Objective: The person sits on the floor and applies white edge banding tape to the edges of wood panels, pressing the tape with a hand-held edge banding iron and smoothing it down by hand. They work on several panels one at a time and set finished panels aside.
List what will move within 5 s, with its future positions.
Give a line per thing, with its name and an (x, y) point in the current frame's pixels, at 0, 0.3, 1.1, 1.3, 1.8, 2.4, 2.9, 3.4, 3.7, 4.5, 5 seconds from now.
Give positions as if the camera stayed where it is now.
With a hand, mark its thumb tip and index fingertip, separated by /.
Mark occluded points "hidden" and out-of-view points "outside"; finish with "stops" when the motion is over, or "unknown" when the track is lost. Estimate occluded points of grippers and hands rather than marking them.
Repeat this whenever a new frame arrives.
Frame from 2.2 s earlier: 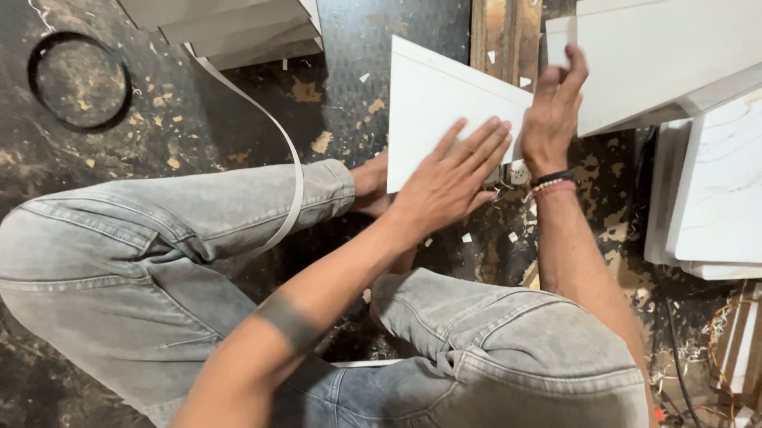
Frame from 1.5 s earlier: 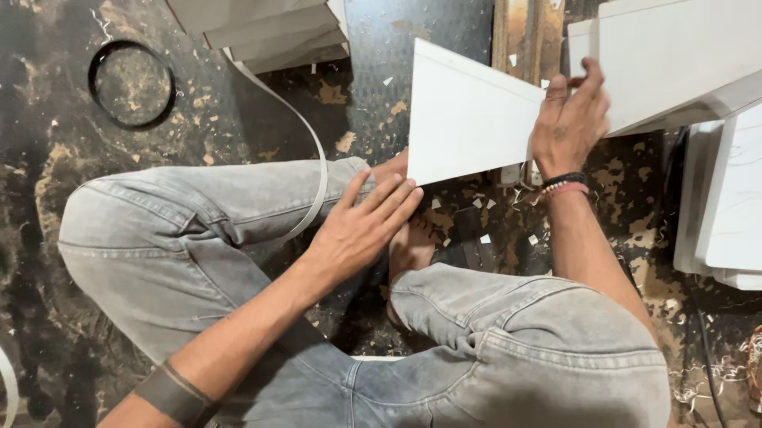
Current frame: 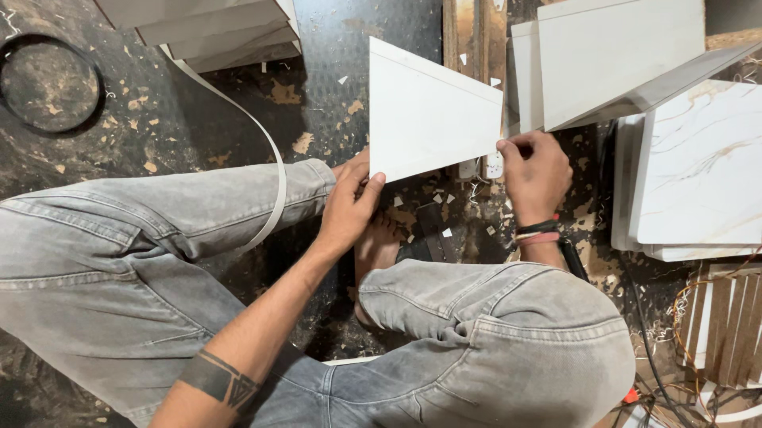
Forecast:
tapered white and marble-pattern panel box: (429, 113) (428, 111) (430, 102) (428, 108) (431, 114) (445, 116) (440, 142) stops
long white edge banding strip: (264, 133) (264, 133) (264, 133) (264, 133) (264, 133) (264, 133) (264, 133) (248, 132) (275, 154) (498, 97) (470, 71)
left hand: (381, 175)/(378, 166) (382, 176)/(379, 166) (383, 182)/(382, 166) (382, 181)/(380, 174) (386, 185)/(382, 165) (382, 162)/(375, 140) (376, 100)/(374, 103) (302, 195)/(297, 175) (266, 201)/(283, 171) (428, 174)/(426, 158) (445, 169)/(450, 158)
right hand: (500, 144)/(511, 145) (506, 140)/(509, 146) (362, 154)/(368, 93) (410, 142)/(423, 85) (506, 142)/(519, 120) (497, 142)/(504, 118) (495, 138)/(500, 122) (512, 137)/(517, 138) (523, 177)/(519, 172) (554, 200)/(537, 220) (524, 166)/(508, 161)

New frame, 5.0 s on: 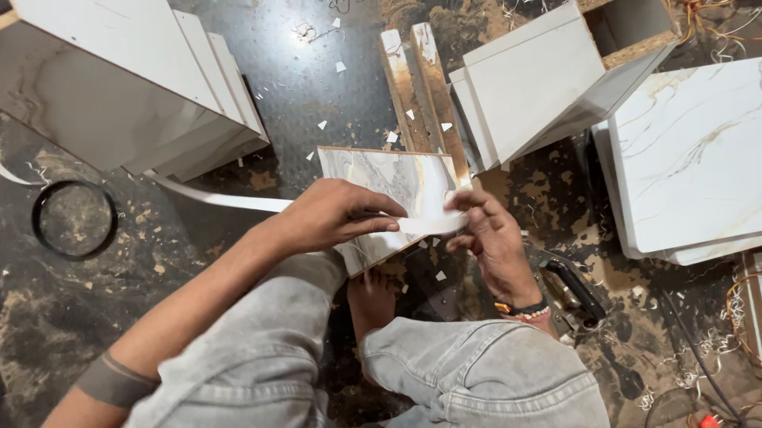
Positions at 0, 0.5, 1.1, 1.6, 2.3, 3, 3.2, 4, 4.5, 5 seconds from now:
long white edge banding strip: (268, 204) (241, 145) (275, 153) (295, 150) (283, 156) (269, 160) (260, 162) (255, 170) (235, 166) (207, 173)
metal iron with black handle: (569, 295) (569, 295) (569, 295) (569, 295) (553, 288) (501, 211) (477, 190) (442, 167) (419, 160) (376, 159)
left hand: (392, 229)/(399, 216) (349, 162)/(356, 147) (422, 167)/(425, 157) (418, 168)/(424, 153) (425, 166)/(428, 156) (431, 164)/(436, 152) (433, 164)/(435, 153) (408, 157)/(408, 148) (361, 159)/(367, 144) (353, 158)/(349, 146)
right hand: (479, 206)/(465, 202) (455, 157)/(458, 148) (454, 158)/(454, 150) (503, 207)/(508, 193) (572, 280)/(582, 273) (545, 167)/(540, 180) (507, 137)/(513, 149) (466, 113)/(485, 128) (443, 105)/(460, 114) (403, 99)/(413, 107)

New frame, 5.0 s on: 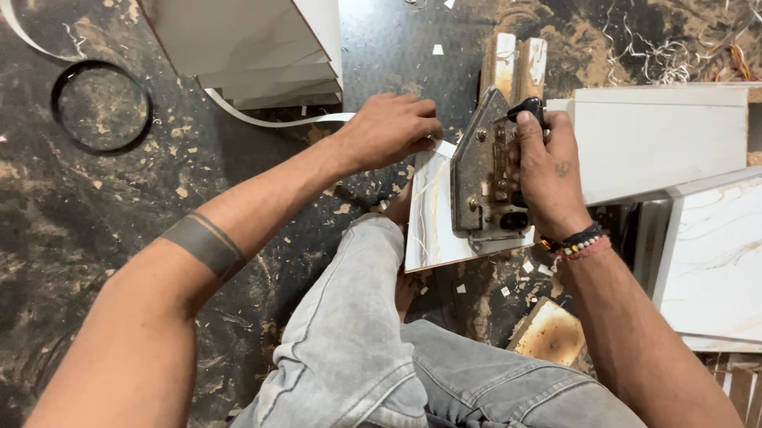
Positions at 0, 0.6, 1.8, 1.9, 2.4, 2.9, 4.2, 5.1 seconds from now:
tapered white and marble-pattern panel box: (450, 212) (450, 212) (450, 212) (450, 212) (450, 212) (450, 212) (467, 214) (462, 218)
long white edge banding strip: (304, 120) (247, 118) (237, 123) (240, 124) (239, 129) (206, 138) stops
metal iron with black handle: (491, 170) (454, 152) (438, 151) (439, 151) (439, 154) (453, 154) (560, 325) (546, 317)
left hand: (433, 151)/(432, 138) (418, 134)/(415, 126) (423, 131)/(417, 127) (423, 131)/(416, 127) (431, 121)/(430, 98) (399, 123)/(400, 114) (436, 155)/(442, 145) (435, 155)/(437, 144)
right hand: (523, 116)/(524, 126) (492, 91)/(496, 103) (473, 90)/(489, 92) (475, 93)/(490, 98) (470, 93)/(486, 96) (477, 97)/(490, 103) (565, 303)/(585, 294) (519, 189)/(517, 180)

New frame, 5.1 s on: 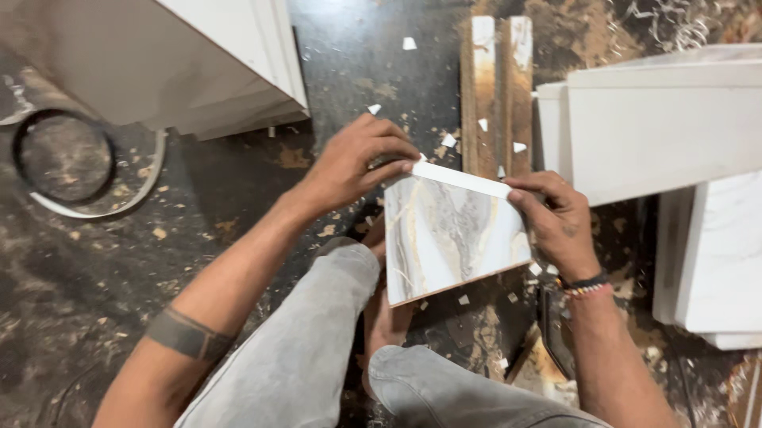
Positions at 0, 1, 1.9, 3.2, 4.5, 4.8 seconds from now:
left hand: (411, 170)/(414, 157) (402, 158)/(403, 144) (460, 137)/(482, 113) (422, 128)/(399, 138) (420, 127)/(398, 144) (413, 124)/(392, 150)
right hand: (512, 194)/(509, 184) (404, 125)/(418, 141) (492, 129)/(493, 153) (510, 104)/(506, 144) (539, 185)/(550, 200) (424, 122)/(441, 134)

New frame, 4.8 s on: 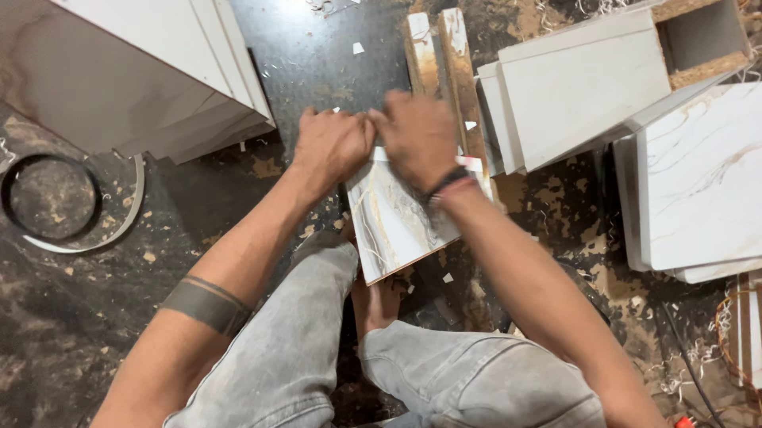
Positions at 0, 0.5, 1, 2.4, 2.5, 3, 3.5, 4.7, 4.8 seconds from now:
tapered white and marble-pattern panel box: (411, 214) (421, 204) (439, 183) (407, 192) stops
long white edge banding strip: (109, 238) (109, 238) (109, 238) (225, 184) (245, 186) (230, 219) (257, 215) (256, 215) (248, 213)
metal iron with black handle: (566, 304) (566, 304) (566, 304) (566, 304) (566, 304) (566, 304) (566, 304) (550, 291) (559, 291)
left hand: (368, 118)/(355, 145) (379, 114)/(367, 129) (121, 241)/(97, 214) (340, 292)/(353, 263) (424, 336)/(424, 296) (368, 270)/(372, 243) (430, 253)/(440, 230) (442, 242)/(443, 234) (440, 243)/(442, 233)
right hand: (374, 112)/(393, 121) (465, 122)/(468, 132) (504, 117)/(510, 122) (444, 295)/(432, 290) (441, 293)/(434, 283) (488, 212)/(492, 193) (488, 210)/(494, 195) (555, 273)/(573, 263) (577, 268)/(582, 257)

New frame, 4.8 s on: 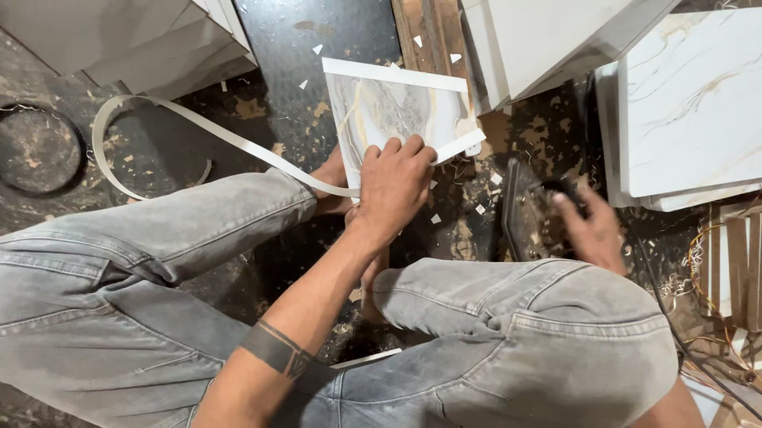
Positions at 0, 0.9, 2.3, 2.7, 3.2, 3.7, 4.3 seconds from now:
long white edge banding strip: (232, 138) (220, 137) (194, 126) (204, 131) (215, 135) stops
metal iron with black handle: (542, 214) (464, 150) (399, 174) (384, 181) (420, 163) (408, 168) (371, 193)
left hand: (426, 172)/(428, 162) (418, 180)/(422, 167) (363, 204)/(364, 194) (358, 202)/(350, 195) (365, 202)/(356, 194) (363, 201)/(355, 194) (356, 194)/(350, 194)
right hand: (559, 198)/(564, 191) (464, 130)/(489, 124) (414, 149)/(440, 135) (400, 156)/(428, 147) (438, 137)/(462, 123) (426, 142)/(450, 131) (388, 159)/(412, 146)

